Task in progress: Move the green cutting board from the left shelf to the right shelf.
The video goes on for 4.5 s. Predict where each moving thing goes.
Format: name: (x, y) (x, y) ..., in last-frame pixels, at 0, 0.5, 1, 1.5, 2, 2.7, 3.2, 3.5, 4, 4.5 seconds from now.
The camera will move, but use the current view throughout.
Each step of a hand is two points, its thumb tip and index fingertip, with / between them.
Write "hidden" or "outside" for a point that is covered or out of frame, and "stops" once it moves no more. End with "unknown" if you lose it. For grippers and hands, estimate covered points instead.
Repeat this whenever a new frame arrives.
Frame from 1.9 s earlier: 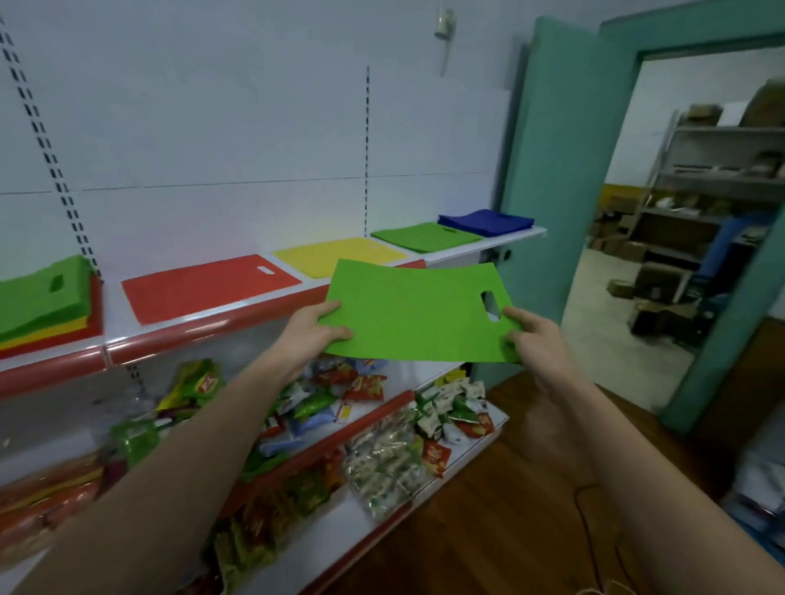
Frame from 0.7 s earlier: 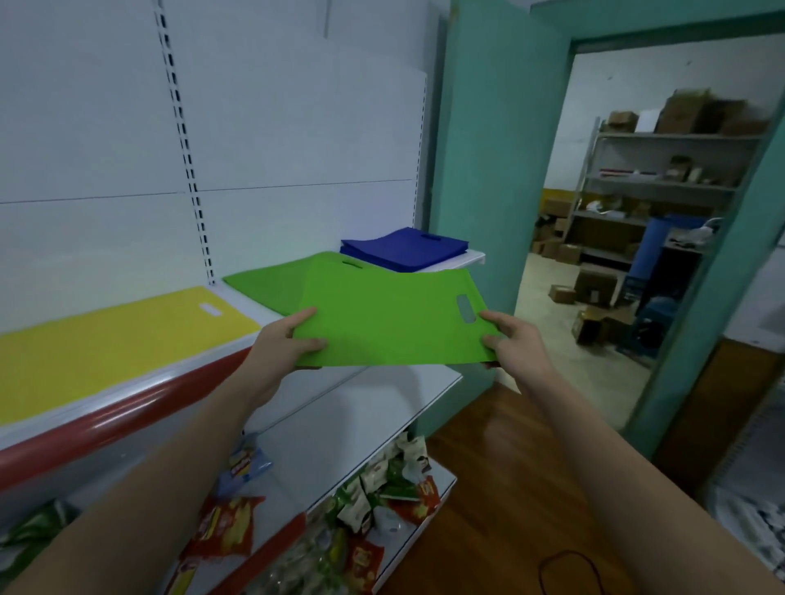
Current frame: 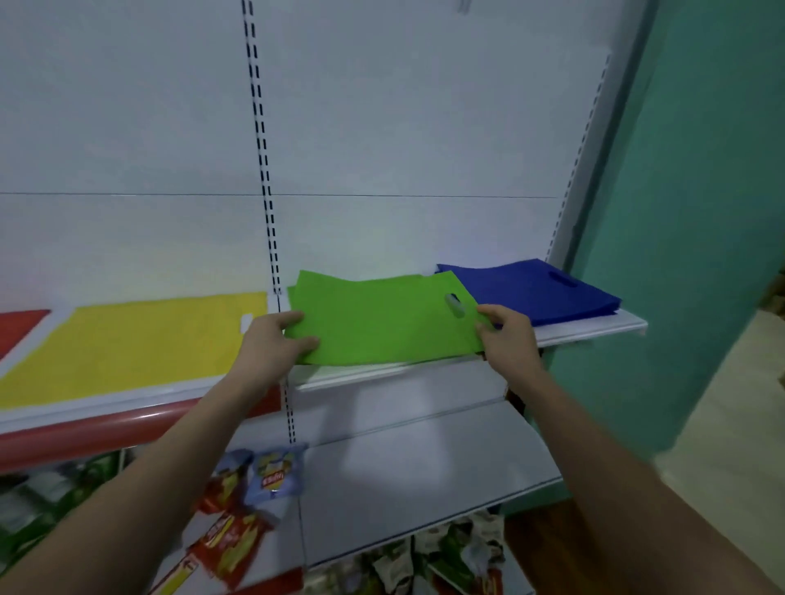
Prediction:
left hand: (317, 342)/(299, 314) (323, 335)/(307, 332) (324, 334)/(309, 329) (302, 332)/(276, 332) (30, 516)/outside unknown
right hand: (481, 324)/(478, 308) (463, 316)/(456, 307) (456, 309)/(450, 302) (396, 322)/(401, 336) (161, 445)/(210, 452) unknown

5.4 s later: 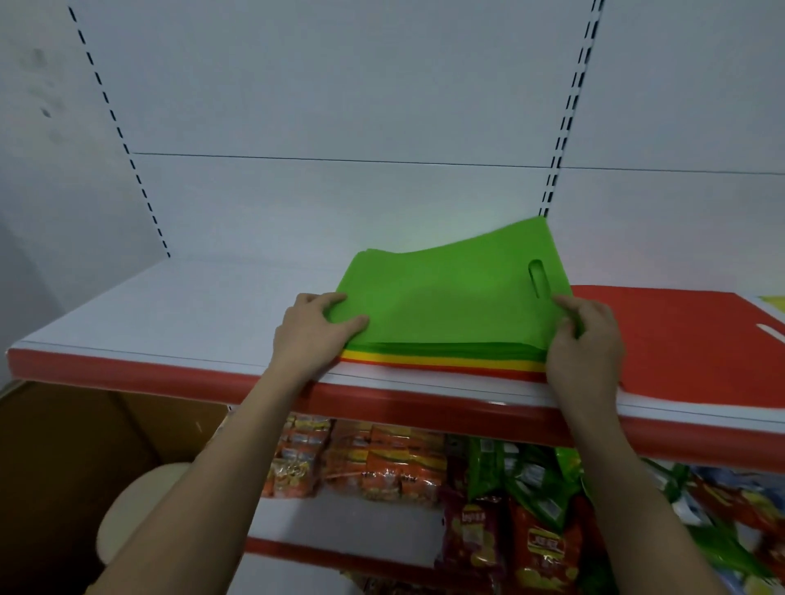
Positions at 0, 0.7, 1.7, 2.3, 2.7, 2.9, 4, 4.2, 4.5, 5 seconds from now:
green cutting board: (450, 294) (448, 271) outside hidden outside outside outside outside outside outside
left hand: (367, 315)/(346, 295) (347, 294)/(332, 286) outside outside outside outside outside outside outside outside
right hand: (572, 320)/(558, 297) (573, 293)/(558, 273) unknown

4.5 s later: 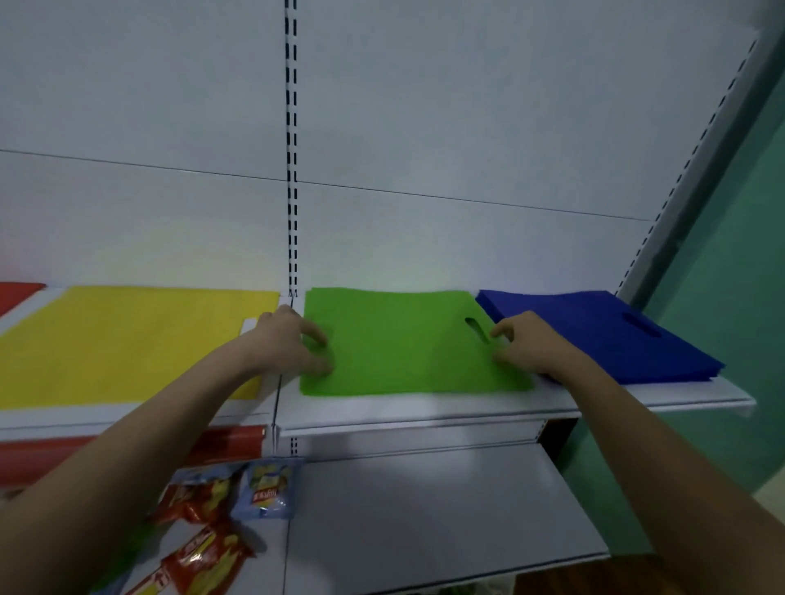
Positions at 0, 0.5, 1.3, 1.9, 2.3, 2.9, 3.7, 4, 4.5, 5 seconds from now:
green cutting board: (405, 341) (338, 343) stops
left hand: (332, 367)/(326, 341) (284, 339)/(270, 325) unknown
right hand: (497, 352)/(493, 333) (377, 317)/(372, 328) unknown

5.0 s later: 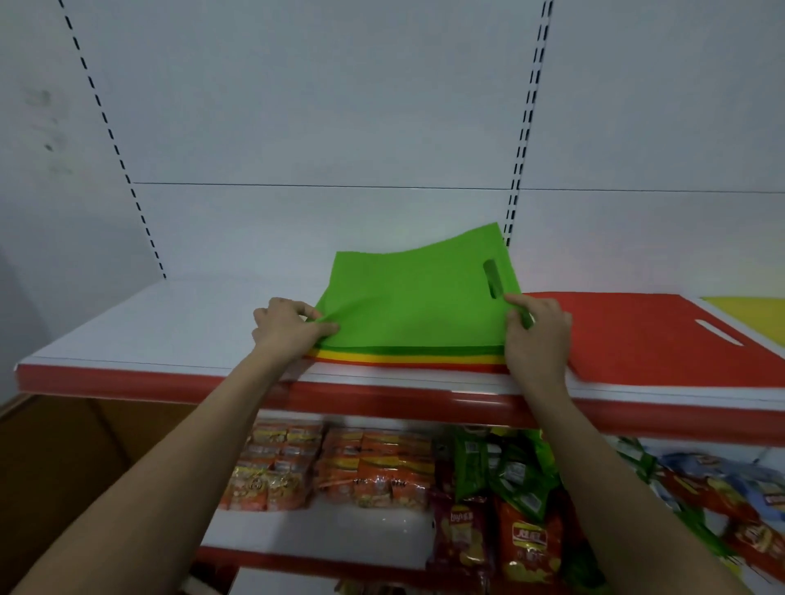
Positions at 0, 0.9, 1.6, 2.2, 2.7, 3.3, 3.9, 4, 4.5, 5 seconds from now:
green cutting board: (417, 298) (450, 310) outside outside outside outside outside outside outside outside
left hand: (338, 323)/(322, 326) (347, 325)/(356, 291) outside outside outside outside outside outside outside outside
right hand: (516, 310)/(506, 296) (632, 361)/(620, 308) unknown

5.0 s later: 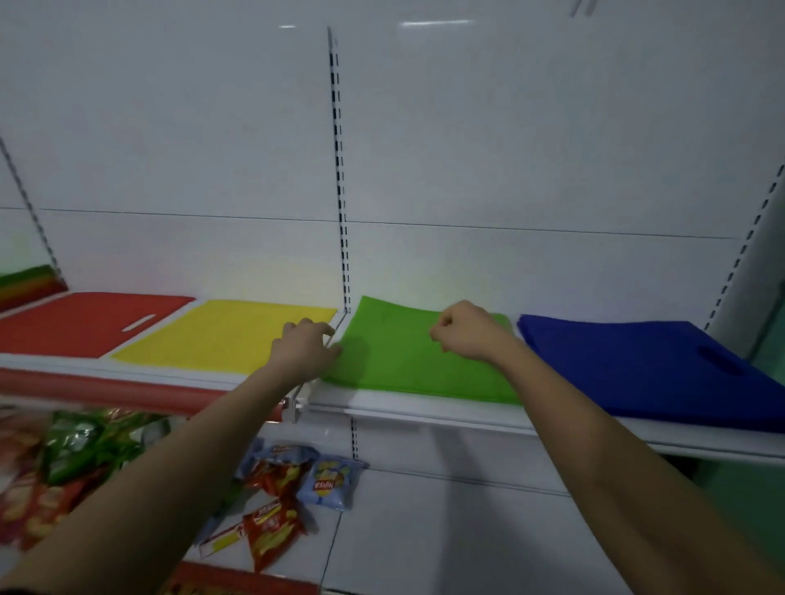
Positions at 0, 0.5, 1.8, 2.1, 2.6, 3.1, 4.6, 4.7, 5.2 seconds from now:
green cutting board: (20, 276) (20, 276) (20, 276) (20, 276) (20, 276) (20, 276) (16, 297) (9, 299) outside
left hand: (340, 342)/(329, 329) (138, 385)/(118, 401) outside outside outside outside outside outside outside
right hand: (432, 332)/(445, 343) (180, 386)/(210, 398) outside outside outside outside outside outside outside

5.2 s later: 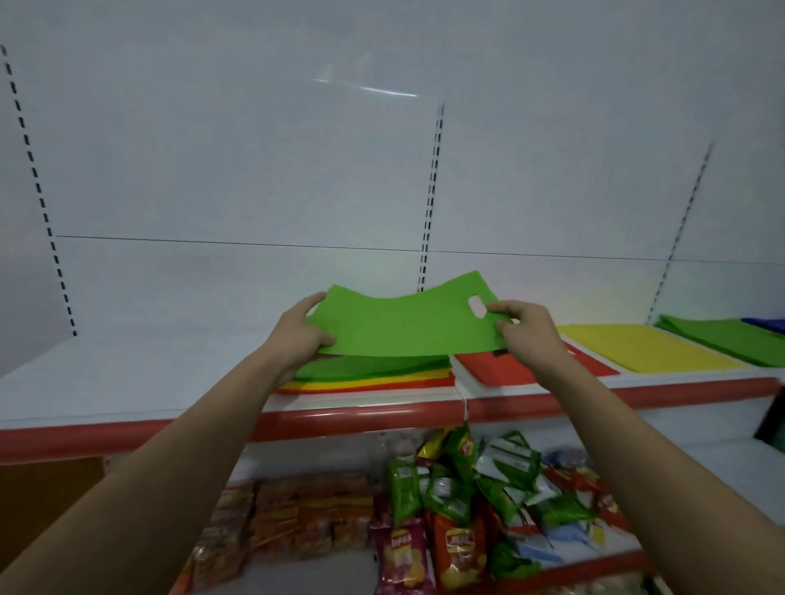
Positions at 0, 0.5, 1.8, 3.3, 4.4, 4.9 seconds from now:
green cutting board: (402, 324) (592, 360) outside outside outside hidden
left hand: (330, 342)/(330, 298) (497, 377)/(495, 343) outside (740, 349)/(715, 341) outside outside
right hand: (506, 324)/(488, 308) (734, 398)/(712, 362) outside outside outside outside

